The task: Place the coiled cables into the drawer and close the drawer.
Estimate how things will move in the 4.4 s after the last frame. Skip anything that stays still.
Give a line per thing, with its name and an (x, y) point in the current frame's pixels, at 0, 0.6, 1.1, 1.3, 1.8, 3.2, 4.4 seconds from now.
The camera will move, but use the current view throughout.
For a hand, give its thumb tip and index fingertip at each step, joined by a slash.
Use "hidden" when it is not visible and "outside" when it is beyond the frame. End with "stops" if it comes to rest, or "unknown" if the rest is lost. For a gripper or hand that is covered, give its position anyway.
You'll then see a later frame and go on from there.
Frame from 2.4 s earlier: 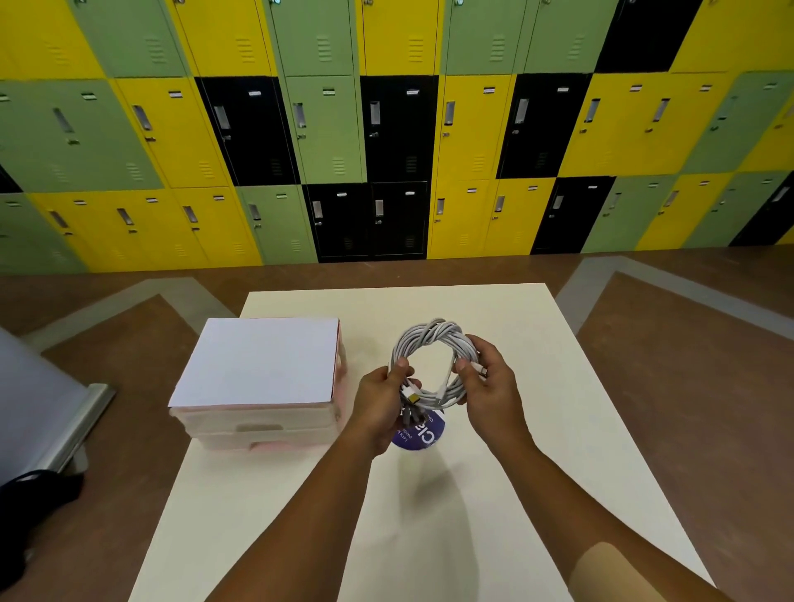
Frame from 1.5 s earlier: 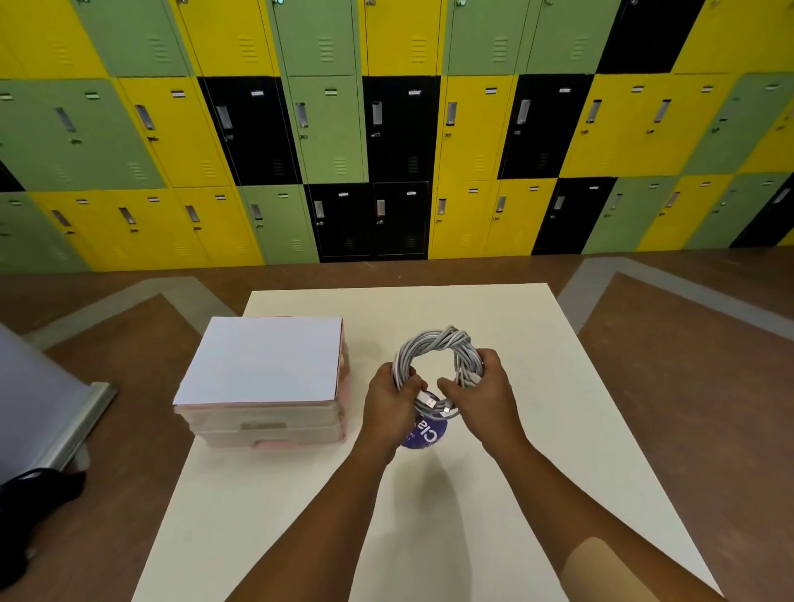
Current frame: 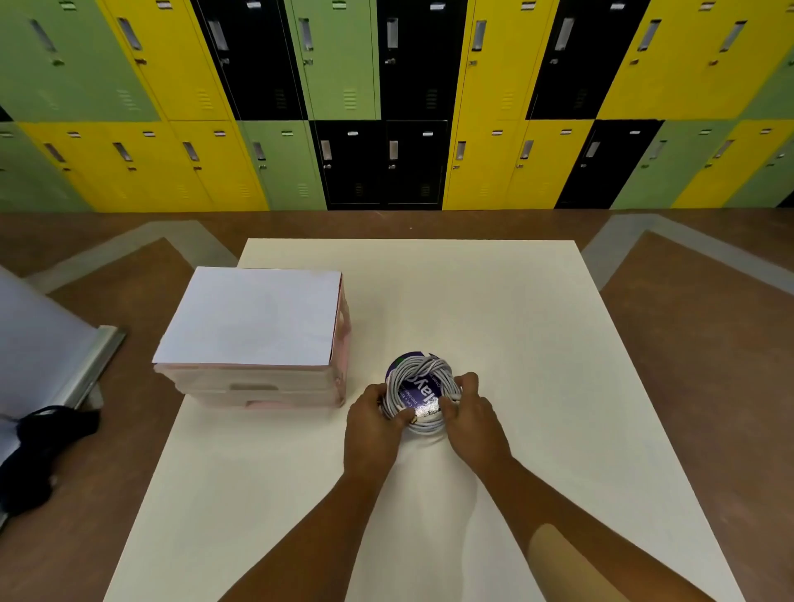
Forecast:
clear plastic drawer: (261, 392) (261, 392) (261, 392) (261, 392) (261, 392) (249, 454) (245, 466)
left hand: (415, 413)/(399, 391) (414, 409)/(399, 391) (400, 417)/(398, 391) (383, 422)/(384, 403) (236, 417)/(241, 417) (174, 436)/(171, 446) (170, 453)/(164, 466)
right hand: (444, 399)/(455, 387) (446, 408)/(455, 381) (438, 404)/(453, 381) (459, 403)/(469, 386) (357, 421)/(355, 403) (325, 448)/(324, 452) (323, 475)/(328, 479)

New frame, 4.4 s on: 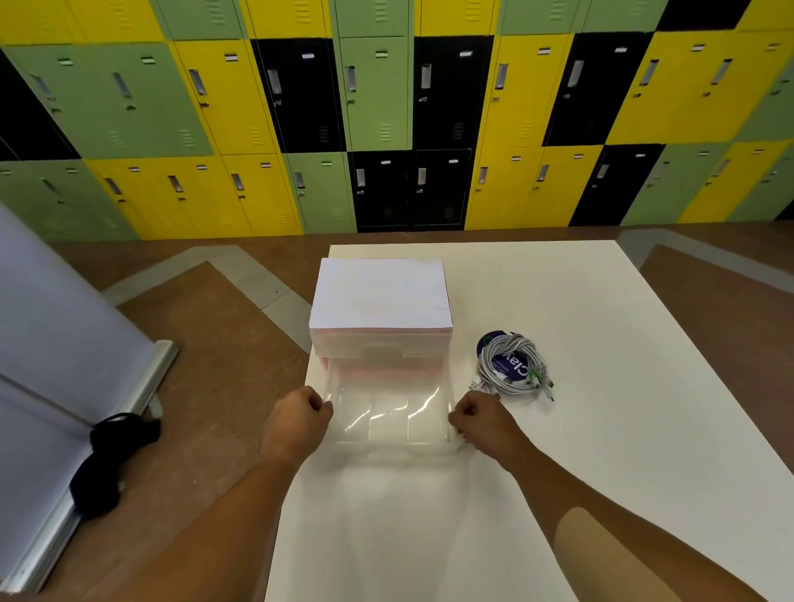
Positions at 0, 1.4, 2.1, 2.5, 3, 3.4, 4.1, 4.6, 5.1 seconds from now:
coiled bundle of gray cables: (512, 365) (514, 363) (526, 353) (474, 380) (385, 393) (384, 388) (379, 386) (380, 387) (380, 369)
clear plastic drawer: (388, 412) (382, 402) (382, 402) (382, 402) (382, 402) (382, 402) (382, 402) (381, 404) (380, 386)
left hand: (323, 404)/(321, 413) (503, 356)/(476, 348) (509, 353)/(513, 356) (456, 378)/(447, 388) (366, 391)/(356, 397) (373, 409)/(362, 383) (337, 371)/(337, 370) (339, 445)/(334, 391) (334, 412)/(337, 377)
right hand: (452, 420)/(458, 422) (538, 358)/(544, 351) (551, 366)/(550, 351) (499, 392)/(501, 387) (406, 396)/(417, 401) (404, 405)/(402, 380) (425, 373)/(423, 377) (424, 452)/(435, 386) (438, 404)/(439, 375)

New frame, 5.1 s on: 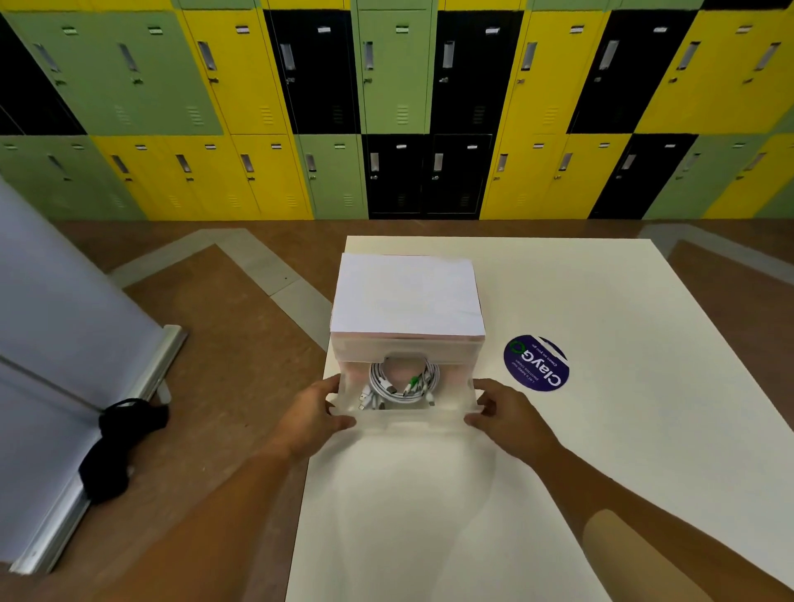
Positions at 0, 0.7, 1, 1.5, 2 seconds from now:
coiled bundle of gray cables: (404, 377) (405, 362) (404, 363) (405, 361) hidden
clear plastic drawer: (404, 395) (407, 374) (407, 375) (406, 369) (408, 364)
left hand: (355, 422)/(358, 383) (363, 388)/(345, 362) (361, 390)/(344, 365) (361, 377)/(348, 354) (361, 371)/(351, 349)
right hand: (466, 417)/(467, 385) (465, 380)/(470, 351) (467, 383)/(470, 349) (464, 378)/(468, 353) (466, 369)/(473, 357)

